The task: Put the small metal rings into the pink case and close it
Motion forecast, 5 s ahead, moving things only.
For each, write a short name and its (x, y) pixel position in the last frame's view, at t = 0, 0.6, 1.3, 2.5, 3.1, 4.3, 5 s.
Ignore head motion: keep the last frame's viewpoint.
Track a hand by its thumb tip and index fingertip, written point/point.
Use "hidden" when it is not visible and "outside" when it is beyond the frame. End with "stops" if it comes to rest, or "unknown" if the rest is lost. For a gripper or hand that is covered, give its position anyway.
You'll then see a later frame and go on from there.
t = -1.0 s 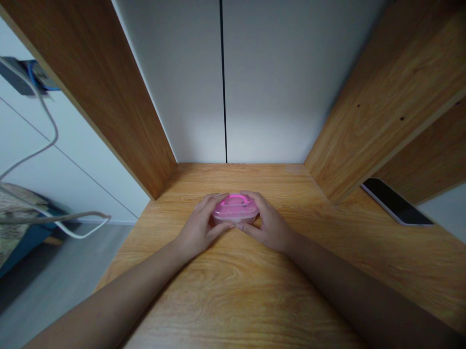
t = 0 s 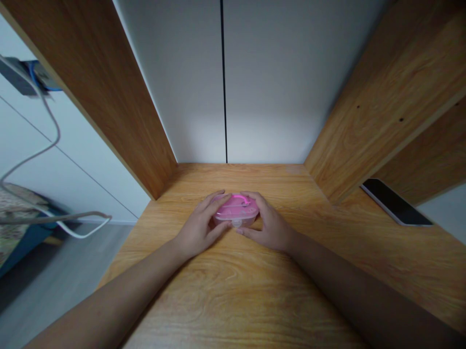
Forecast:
left hand: (230, 224)/(233, 196) (231, 227)/(230, 194) (232, 227)/(231, 198) (231, 223)/(232, 199) (230, 222)/(230, 199) (232, 225)/(229, 195) (223, 222)/(219, 191)
right hand: (239, 227)/(241, 195) (237, 225)/(238, 193) (241, 222)/(237, 194) (238, 221)/(238, 196) (240, 220)/(238, 196) (237, 222)/(237, 196) (252, 231)/(243, 214)

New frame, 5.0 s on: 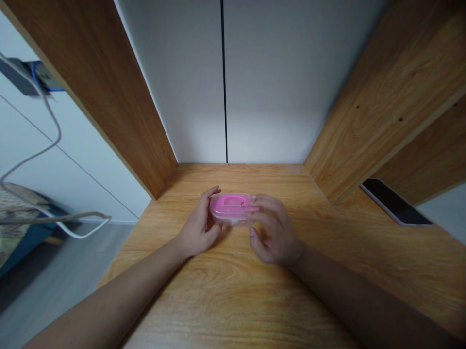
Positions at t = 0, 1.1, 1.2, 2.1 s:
pink plastic case: (233, 208) (255, 194) (262, 192) (321, 184)
left hand: (224, 222)/(219, 190) (211, 204)/(214, 189) stops
right hand: (252, 230)/(243, 213) (233, 233)/(237, 196) (236, 224)/(244, 190) (292, 188)/(299, 176)

